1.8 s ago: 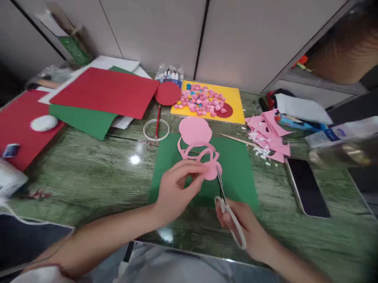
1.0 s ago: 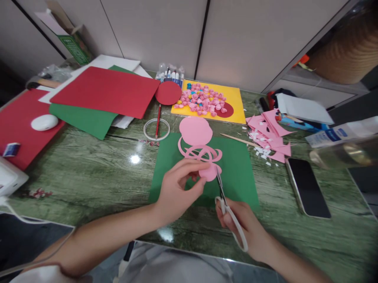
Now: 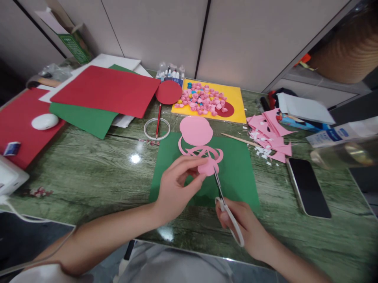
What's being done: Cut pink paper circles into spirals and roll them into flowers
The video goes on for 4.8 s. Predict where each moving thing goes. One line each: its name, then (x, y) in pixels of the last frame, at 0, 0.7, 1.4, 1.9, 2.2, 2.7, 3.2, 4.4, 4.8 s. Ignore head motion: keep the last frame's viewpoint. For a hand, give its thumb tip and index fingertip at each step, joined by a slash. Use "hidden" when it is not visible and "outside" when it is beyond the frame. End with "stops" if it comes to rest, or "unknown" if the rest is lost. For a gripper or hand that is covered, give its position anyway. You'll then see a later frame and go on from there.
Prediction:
pink paper spiral: (204, 159) (205, 161) (205, 160) (205, 162) (206, 162) (205, 164) (205, 164) (205, 168) (206, 169)
left hand: (203, 176)/(209, 163) (204, 178)/(213, 169) (205, 174)/(210, 166) (207, 179)/(214, 170) (204, 178)/(211, 169) (201, 172)/(209, 171) (205, 177)/(212, 169) (204, 173)/(205, 161) (209, 180)/(212, 168)

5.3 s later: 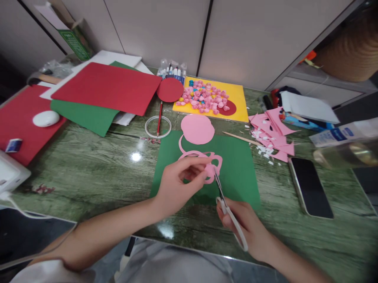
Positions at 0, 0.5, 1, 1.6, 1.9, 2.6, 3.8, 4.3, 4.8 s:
pink paper spiral: (209, 167) (206, 168) (206, 165) (208, 162) (205, 158) (216, 144) (214, 149) (213, 145) (215, 146)
white-handled scissors: (224, 204) (223, 204) (245, 193) (253, 157) (252, 152) (253, 141) stops
left hand: (208, 175)/(213, 162) (209, 171)/(212, 165) (206, 163)/(208, 158) (207, 156)/(206, 151) (202, 152)/(202, 150) (216, 136)/(212, 134) (216, 146)/(211, 141) (213, 142)/(209, 142) (211, 146)/(206, 143)
right hand: (223, 216)/(227, 224) (220, 216)/(227, 225) (240, 198)/(239, 207) (251, 166)/(256, 160) (246, 167)/(250, 152) (228, 138)/(221, 137) (235, 142)/(227, 138) (229, 146)/(221, 147) (230, 147)/(230, 142)

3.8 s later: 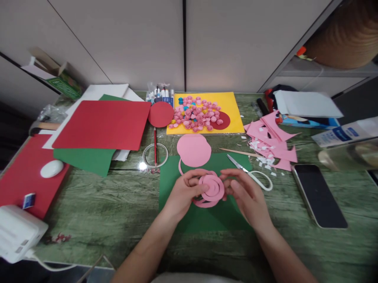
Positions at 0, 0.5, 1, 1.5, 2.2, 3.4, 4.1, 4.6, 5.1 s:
pink paper spiral: (210, 189) (208, 185) (211, 182) (212, 183) (220, 179) (213, 177) (212, 179) (216, 183) (219, 181)
left hand: (211, 188)/(207, 175) (207, 185)/(204, 177) (207, 183)/(202, 177) (209, 183)/(204, 177) (203, 175)/(206, 180) (205, 177)/(200, 168) (204, 177)/(205, 171) (206, 177)/(213, 179) (218, 194)/(219, 178)
right hand: (229, 181)/(221, 174) (223, 185)/(216, 186) (226, 183)/(224, 177) (217, 183)/(220, 188) (226, 180)/(226, 186) (234, 174)/(232, 158) (220, 185)/(218, 168) (218, 186)/(221, 185) (221, 179)/(221, 175)

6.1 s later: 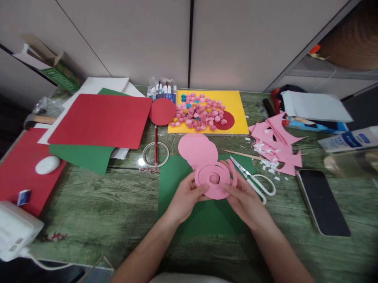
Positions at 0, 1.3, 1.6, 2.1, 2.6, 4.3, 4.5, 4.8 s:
pink paper spiral: (214, 180) (214, 202) (210, 190) (211, 196) (210, 189) stops
left hand: (212, 184)/(210, 172) (206, 195)/(220, 197) (210, 188)/(214, 178) (212, 194)/(217, 179) (209, 185)/(211, 175) unknown
right hand: (223, 183)/(225, 161) (235, 174)/(213, 175) (226, 180)/(223, 171) (232, 172)/(214, 176) (224, 177)/(221, 171) (233, 175)/(230, 170) stops

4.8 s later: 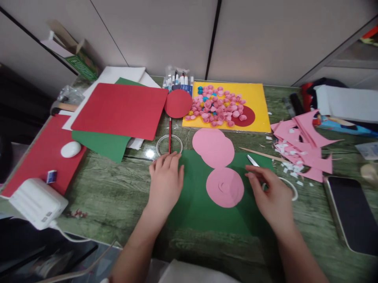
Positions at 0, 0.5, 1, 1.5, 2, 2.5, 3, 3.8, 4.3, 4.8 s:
roll of white tape: (169, 146) (170, 148) (219, 162) (219, 170) (218, 167) (219, 166) (217, 165) (218, 169) (222, 173) (175, 142)
red pencil: (170, 135) (170, 134) (145, 145) stops
left hand: (182, 166)/(183, 157) (174, 159)/(175, 157) (220, 176)/(220, 174) (227, 189)/(231, 186) (223, 185)/(227, 183) (223, 185)/(228, 183) (222, 183)/(227, 180) (226, 187)/(228, 185) (223, 190)/(231, 189) (187, 159)/(189, 153)
right hand: (250, 175)/(247, 169) (250, 176)/(246, 170) (249, 181)/(247, 168) (242, 185)/(238, 176) (241, 185)/(239, 179) (241, 186)/(238, 182) (245, 186)/(239, 177) (245, 186)/(241, 177) (242, 189)/(243, 189) (256, 181)/(250, 174)

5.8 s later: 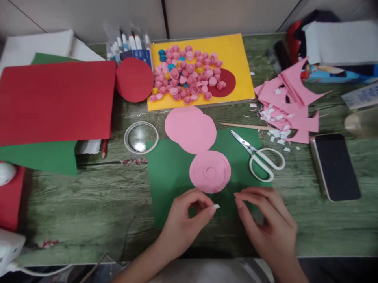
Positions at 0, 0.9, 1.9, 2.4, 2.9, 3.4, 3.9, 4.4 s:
small piece of white tape: (217, 207) (226, 213) (210, 173) stops
left hand: (215, 207)/(214, 210) (218, 209)/(225, 209) (206, 196)/(210, 179) (207, 196)/(210, 179) (207, 196)/(210, 180) (206, 196)/(210, 180) (200, 193)/(210, 181) (198, 189)/(209, 181)
right hand: (238, 202)/(234, 196) (234, 211)/(235, 221) (209, 170)/(212, 172) (210, 169)/(210, 172) (212, 166)/(213, 172) (212, 167)/(213, 173) (212, 169)/(213, 175) (211, 171)/(212, 175)

